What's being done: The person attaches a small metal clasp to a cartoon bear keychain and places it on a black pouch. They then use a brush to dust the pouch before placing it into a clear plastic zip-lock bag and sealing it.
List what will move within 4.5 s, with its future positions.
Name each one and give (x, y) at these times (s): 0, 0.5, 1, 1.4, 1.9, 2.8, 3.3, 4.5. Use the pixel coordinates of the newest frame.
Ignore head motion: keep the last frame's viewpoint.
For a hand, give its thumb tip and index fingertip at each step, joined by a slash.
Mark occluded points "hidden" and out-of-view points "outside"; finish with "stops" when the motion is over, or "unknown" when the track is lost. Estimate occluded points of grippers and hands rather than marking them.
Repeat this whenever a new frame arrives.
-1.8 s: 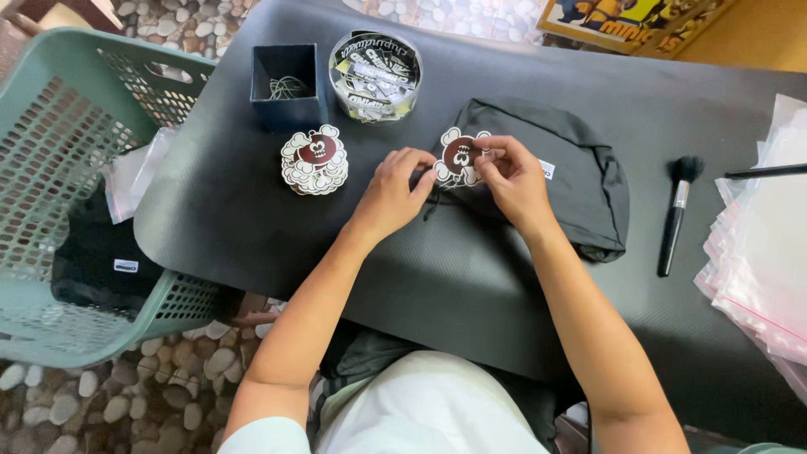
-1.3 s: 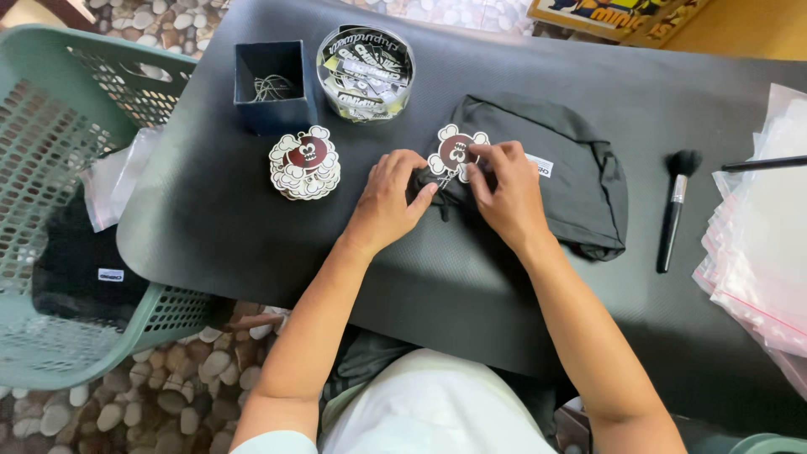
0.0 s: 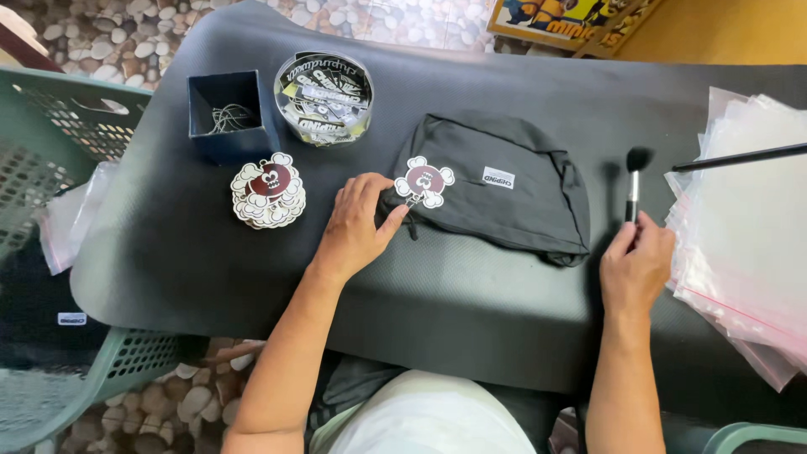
black makeup brush: (632, 204) (483, 170) (560, 187) (633, 217) (601, 197) (606, 168) (546, 120) (628, 203)
left hand: (403, 209)/(391, 189) (412, 216)/(398, 181) (409, 217)/(401, 186) (413, 218)/(401, 184) (466, 199)/(468, 177) (471, 199)/(468, 192) (474, 159)/(466, 149) (412, 161)/(393, 171)
right hand: (631, 227)/(642, 214) (509, 198)/(501, 181) (582, 219)/(575, 201) (640, 250)/(649, 236) (645, 214)/(633, 207) (638, 134)/(629, 156) (563, 127)/(557, 126) (676, 219)/(661, 217)

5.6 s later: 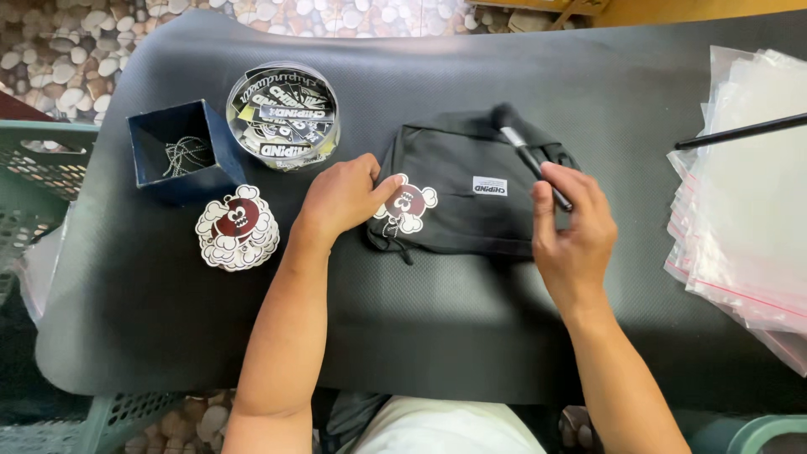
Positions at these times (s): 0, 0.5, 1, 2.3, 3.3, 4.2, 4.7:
black fabric pouch: (479, 187) (479, 187) (479, 187) (491, 184) (479, 228) (469, 238) (470, 239)
red and white cartoon keychain tag: (405, 203) (405, 203) (405, 203) (433, 209) hidden hidden hidden
black makeup brush: (530, 156) (560, 201) (610, 231) (670, 296) (651, 317) (598, 170) (535, 194)
left hand: (397, 182)/(371, 189) (400, 179)/(369, 189) (400, 176)/(368, 188) (408, 205)/(380, 177) (437, 149)/(441, 122) (446, 145)/(462, 123) (446, 142)/(462, 124)
right hand: (544, 181)/(543, 169) (603, 206)/(598, 205) (657, 245)/(648, 245) (591, 241)/(610, 226) (607, 338)/(572, 331) (644, 166)/(621, 161) (554, 179)/(544, 193)

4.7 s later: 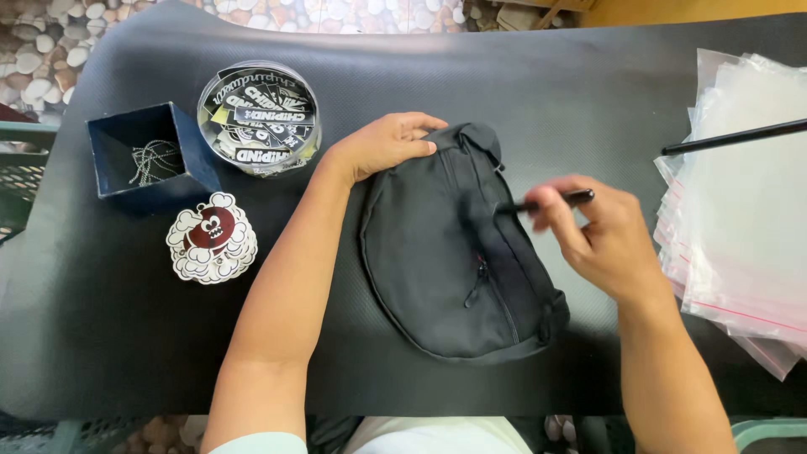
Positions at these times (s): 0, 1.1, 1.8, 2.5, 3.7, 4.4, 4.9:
black fabric pouch: (456, 245) (452, 243) (455, 243) (454, 242) (451, 241) (489, 252) (583, 252)
black makeup brush: (523, 207) (523, 292) (502, 233) (556, 208) (476, 241) (646, 219) (646, 219)
left hand: (432, 148)/(448, 129) (428, 142)/(451, 133) (432, 142)/(446, 129) (432, 143)/(446, 128) (437, 139)/(440, 125) (456, 153)/(499, 116) (559, 126)/(565, 126)
right hand: (543, 193)/(532, 206) (547, 273)/(534, 289) (536, 230)/(522, 224) (594, 208)/(571, 208) (517, 250)/(499, 237) (590, 283)/(603, 241) (550, 381)/(551, 337)

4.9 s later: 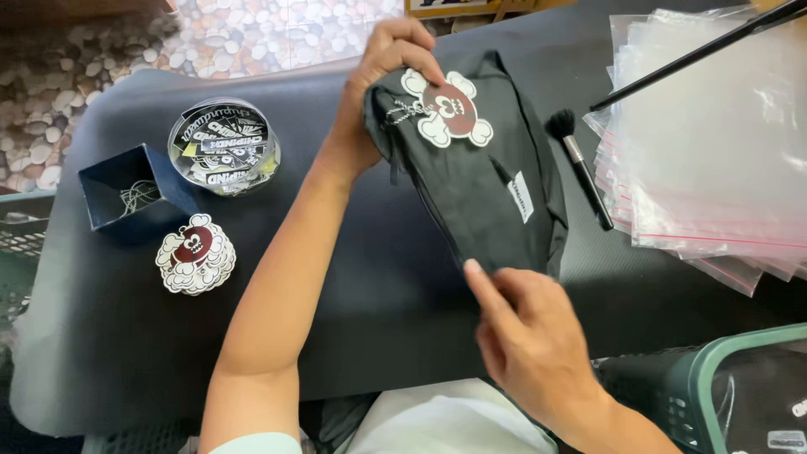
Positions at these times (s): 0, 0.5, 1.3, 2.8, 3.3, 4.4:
black fabric pouch: (477, 183) (464, 225) (441, 239) (443, 238) (438, 253) (510, 274)
red and white cartoon keychain tag: (446, 108) (408, 159) (405, 161) (401, 159) (401, 159) (477, 187)
clear zip-lock bag: hidden hidden (732, 146) hidden (435, 94) (416, 143)
left hand: (442, 87)/(441, 85) (392, 115)/(385, 125) (386, 134)/(387, 125) (386, 137)/(386, 125) (343, 109)/(389, 113) (344, 126)/(332, 112)
right hand: (493, 312)/(474, 265) (512, 275)/(534, 243) (722, 234)/(699, 191) unknown

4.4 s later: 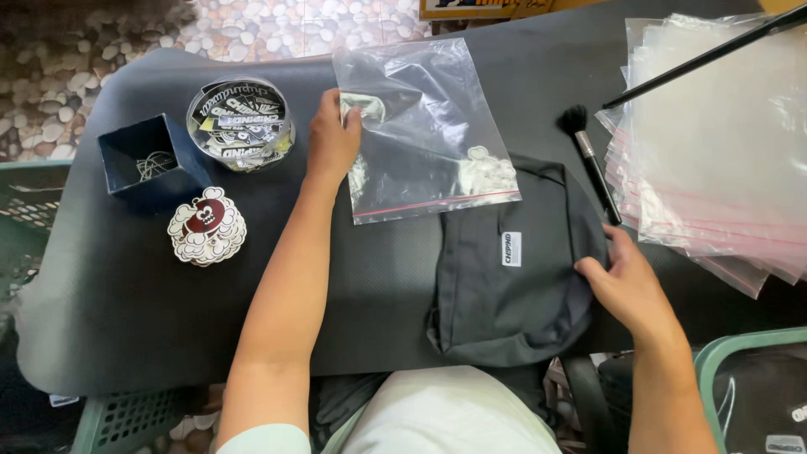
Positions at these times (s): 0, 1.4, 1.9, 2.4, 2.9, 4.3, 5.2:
black fabric pouch: (514, 262) (517, 252) (513, 253) (461, 261) (447, 260) (465, 232) (455, 183)
red and white cartoon keychain tag: (485, 174) (478, 176) (478, 176) (454, 171) (396, 161) (425, 153) (399, 119)
clear zip-lock bag: (426, 132) (425, 93) (426, 95) (434, 102) (430, 103) (438, 109) (425, 113)
left hand: (357, 109)/(346, 96) (432, 131)/(429, 134) (437, 149)/(430, 147) (451, 173)/(443, 172) (463, 153)/(466, 142) (421, 188)/(419, 181) (402, 198)/(398, 198)
right hand: (582, 261)/(587, 225) (573, 262)/(585, 232) (569, 259)/(582, 230) (521, 249)/(525, 225) (507, 243)/(505, 226) (531, 238)/(532, 224) (518, 172)/(528, 161)

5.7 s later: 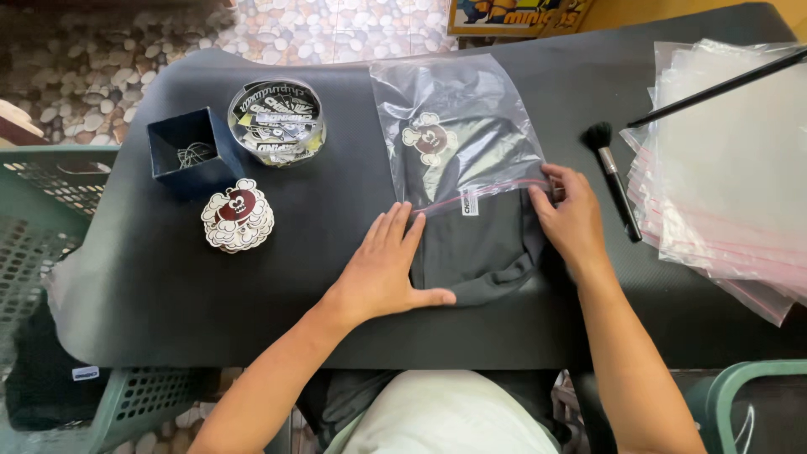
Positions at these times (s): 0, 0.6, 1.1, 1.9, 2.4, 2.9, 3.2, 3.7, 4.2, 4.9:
black fabric pouch: (472, 208) (471, 249) (469, 221) (466, 201) (468, 198) (469, 192) (469, 189) (464, 166) (456, 161) (455, 160)
red and white cartoon keychain tag: (430, 139) (444, 172) (422, 147) (431, 128) (429, 127) (432, 122) (433, 119) (425, 103) (415, 100) (413, 101)
clear zip-lock bag: (456, 134) (470, 171) (463, 166) (464, 163) (464, 163) (466, 162) (465, 162) (463, 163) (460, 168) (460, 169)
left hand: (451, 303)/(419, 222) (433, 335)/(411, 261) (434, 320)/(408, 259) (421, 289)/(410, 242) (395, 269)/(393, 258) (399, 246)/(396, 258) (399, 239)/(396, 249) (395, 238)/(390, 252) (410, 258)/(387, 250) (415, 246)/(411, 235)
right hand: (533, 191)/(543, 168) (503, 353)/(535, 251) (530, 288)/(545, 254) (487, 290)/(512, 246) (468, 288)/(480, 252) (454, 281)/(466, 244) (451, 281)/(457, 245) (462, 253)/(470, 218) (464, 251)/(455, 228) (465, 273)/(471, 245)

